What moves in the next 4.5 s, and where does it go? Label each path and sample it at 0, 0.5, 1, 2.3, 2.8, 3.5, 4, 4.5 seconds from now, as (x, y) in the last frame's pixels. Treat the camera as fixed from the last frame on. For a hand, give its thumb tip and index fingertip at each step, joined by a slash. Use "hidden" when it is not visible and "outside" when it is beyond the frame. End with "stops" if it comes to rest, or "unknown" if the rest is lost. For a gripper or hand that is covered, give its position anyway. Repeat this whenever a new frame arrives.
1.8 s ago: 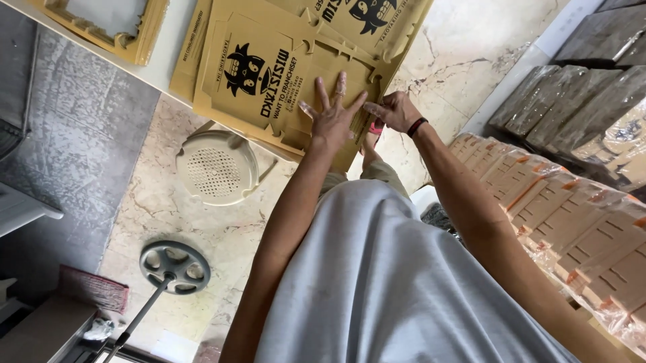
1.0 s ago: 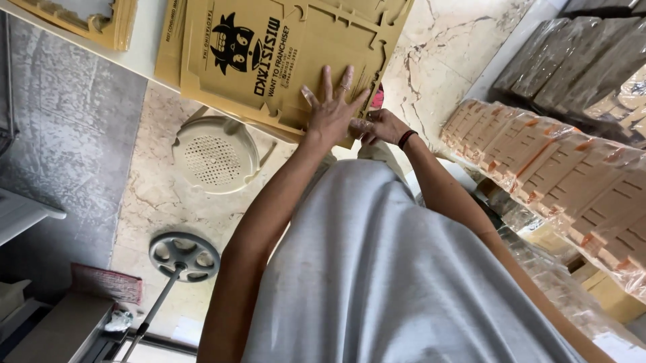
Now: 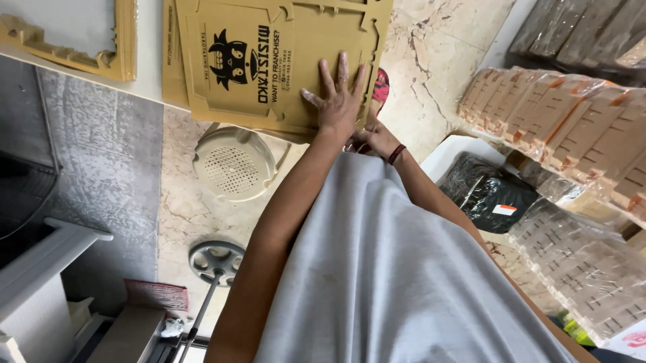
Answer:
die-cut cardboard trim frame: (288, 5) (287, 4) (283, 4) (279, 14) outside outside outside (264, 6)
printed Misistako cardboard box blank: (278, 66) (275, 65) (275, 69) (270, 80) (272, 70) (269, 68) (266, 71) (275, 77)
left hand: (338, 110)/(365, 66) (323, 112)/(357, 74) (336, 112)/(358, 75) (340, 106)/(357, 76) (332, 102)/(342, 71) outside outside (285, 113)/(251, 131)
right hand: (348, 132)/(347, 144) (347, 126)/(355, 120) (348, 117)/(343, 129) (346, 125)/(340, 139) (342, 125)/(356, 117) (486, 71)/(493, 65) outside outside

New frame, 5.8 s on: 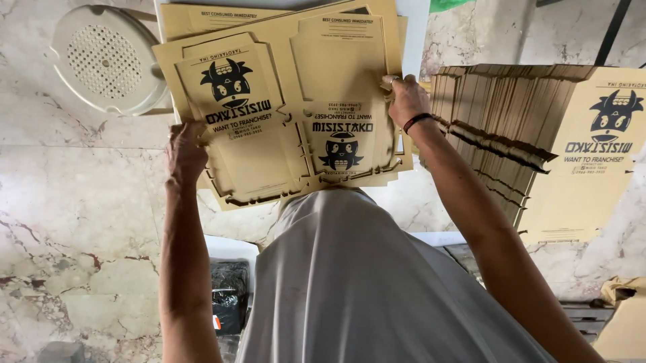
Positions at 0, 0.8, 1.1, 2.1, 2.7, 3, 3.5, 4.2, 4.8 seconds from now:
left hand: (201, 148)/(207, 122) (186, 153)/(204, 124) (205, 145)/(193, 108) (188, 154)/(203, 124) (186, 152)/(206, 125) (189, 150)/(204, 118) (295, 167)/(298, 169) (312, 167)/(309, 172) (319, 163)/(302, 175)
right hand: (393, 99)/(391, 86) (392, 100)/(387, 83) (396, 106)/(391, 67) (388, 97)/(386, 82) stops

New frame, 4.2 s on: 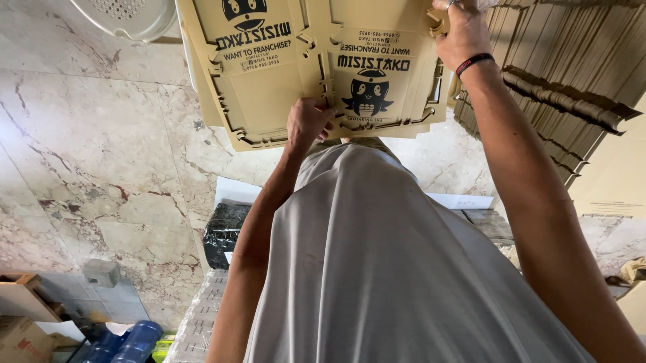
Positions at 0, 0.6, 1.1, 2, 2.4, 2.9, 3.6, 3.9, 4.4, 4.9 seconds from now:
die-cut cardboard trim frame: (321, 42) (318, 37) (318, 35) (320, 36) (318, 34) (325, 36) (320, 41) (322, 40) (326, 36) (340, 19)
left hand: (336, 108)/(332, 114) (343, 105)/(324, 118) (341, 111)/(331, 119) (323, 122)/(329, 123) (314, 117)/(297, 115) (221, 74)/(215, 24) (211, 71)/(190, 55) (215, 68)/(214, 67) (216, 73)/(211, 68) (201, 55)/(196, 50)
right hand: (443, 36)/(437, 6) (443, 40)/(437, 5) (440, 40)/(436, 7) (453, 40)/(438, 3) (450, 39)/(436, 3) (445, 38)/(440, 7) (452, 30)/outside (451, 20)/(459, 16) (452, 18)/(464, 15) (487, 11)/(502, 3)

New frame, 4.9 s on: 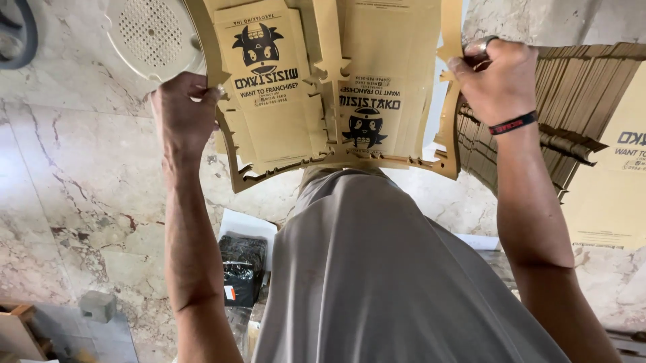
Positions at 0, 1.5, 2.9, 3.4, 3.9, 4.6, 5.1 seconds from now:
die-cut cardboard trim frame: (331, 66) outside outside hidden hidden outside outside
left hand: (218, 92)/(214, 87) outside outside outside outside outside outside
right hand: (450, 62)/(461, 56) outside outside unknown

